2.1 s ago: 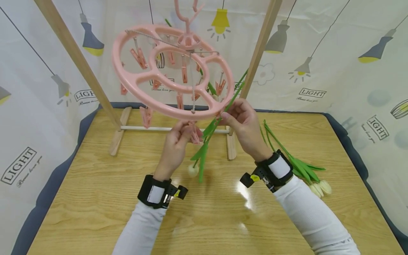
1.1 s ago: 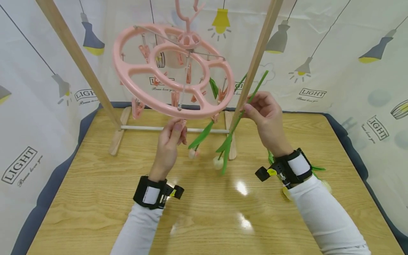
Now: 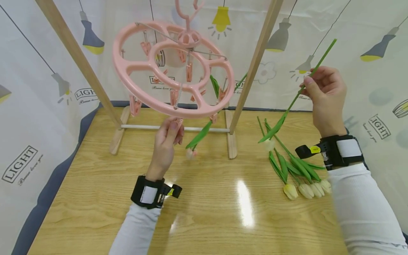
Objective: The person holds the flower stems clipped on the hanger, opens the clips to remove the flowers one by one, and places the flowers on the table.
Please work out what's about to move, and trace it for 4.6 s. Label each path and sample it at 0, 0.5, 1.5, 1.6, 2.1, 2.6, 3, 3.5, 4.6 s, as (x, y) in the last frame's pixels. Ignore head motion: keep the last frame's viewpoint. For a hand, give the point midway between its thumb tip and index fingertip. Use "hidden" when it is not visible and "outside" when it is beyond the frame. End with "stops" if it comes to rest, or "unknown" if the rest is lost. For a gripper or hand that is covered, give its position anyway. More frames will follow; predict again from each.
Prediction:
white tulip: (291, 106) (317, 105) (336, 140) (321, 109) (309, 121) (297, 131) (292, 135) (288, 142) (288, 143)
right hand: (304, 78) (322, 77) (318, 103) (316, 106) (305, 121) (293, 127) (288, 133) (283, 139) (285, 141)

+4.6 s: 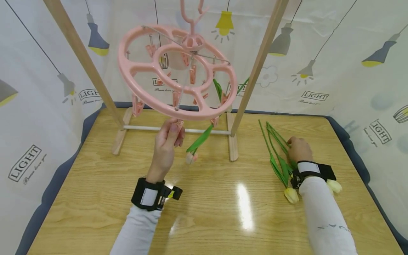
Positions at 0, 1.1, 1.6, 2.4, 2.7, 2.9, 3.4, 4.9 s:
white tulip: (289, 147) (304, 160) stops
left hand: (182, 122) (182, 122) (192, 123) (206, 130) (209, 131) (209, 128) stops
right hand: (286, 144) (228, 111) (221, 107) (214, 120) (214, 126) (215, 129) (226, 121) (226, 114)

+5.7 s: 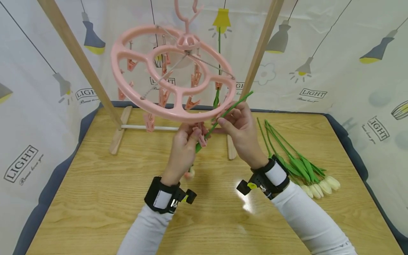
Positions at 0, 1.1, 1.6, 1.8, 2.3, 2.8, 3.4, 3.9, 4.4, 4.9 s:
pink round clip hanger: (175, 72) (183, 69) (177, 72) stops
white tulip with pink tinge: (213, 127) (225, 131) (237, 130) (246, 129) (266, 121) (287, 117) (312, 118) (319, 126) (306, 136) (293, 144)
left hand: (203, 127) (193, 123) (189, 124) (186, 123) (183, 124) stops
right hand: (222, 113) (233, 109) (244, 103) (251, 100) (274, 90) (297, 82) (312, 84) (313, 92) (296, 104) (283, 113)

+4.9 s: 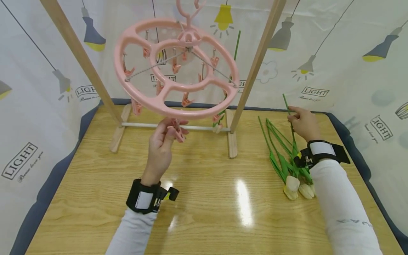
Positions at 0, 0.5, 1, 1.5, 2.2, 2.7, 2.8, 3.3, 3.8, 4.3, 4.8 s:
white tulip with pink tinge: (295, 143) (280, 147) (268, 151) (264, 157) (267, 160) (266, 189) stops
left hand: (180, 122) (180, 123) (179, 124) (180, 124) (180, 124) (180, 124) (180, 123) (179, 123) (174, 121) (168, 121) (169, 121)
right hand: (284, 112) (271, 118) (260, 124) (255, 135) (256, 139) (247, 143) (246, 143) (232, 131) (225, 108) (223, 102) (222, 104)

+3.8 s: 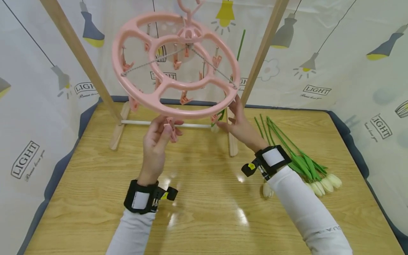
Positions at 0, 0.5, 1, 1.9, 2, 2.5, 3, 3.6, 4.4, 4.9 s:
pink tulip: (229, 91) (229, 91) (229, 91) (223, 113) (223, 113) (222, 117) (215, 124) (213, 124) stops
left hand: (174, 119) (169, 119) (169, 119) (203, 133) (203, 134) (209, 123) (204, 124) (200, 117) (202, 124) (201, 122)
right hand: (225, 106) (224, 100) (223, 103) (216, 118) (214, 120) (208, 127) (220, 113) (231, 104) (230, 102) (226, 105)

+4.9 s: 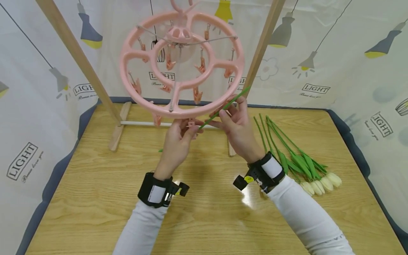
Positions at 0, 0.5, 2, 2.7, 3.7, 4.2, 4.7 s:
pink tulip: (205, 124) (205, 124) (218, 125) (260, 108) (313, 92) (326, 102) (329, 111)
left hand: (199, 122) (197, 121) (194, 121) (190, 121) stops
right hand: (224, 104) (222, 104) (231, 101) (279, 78) (330, 61) (327, 75) (318, 93)

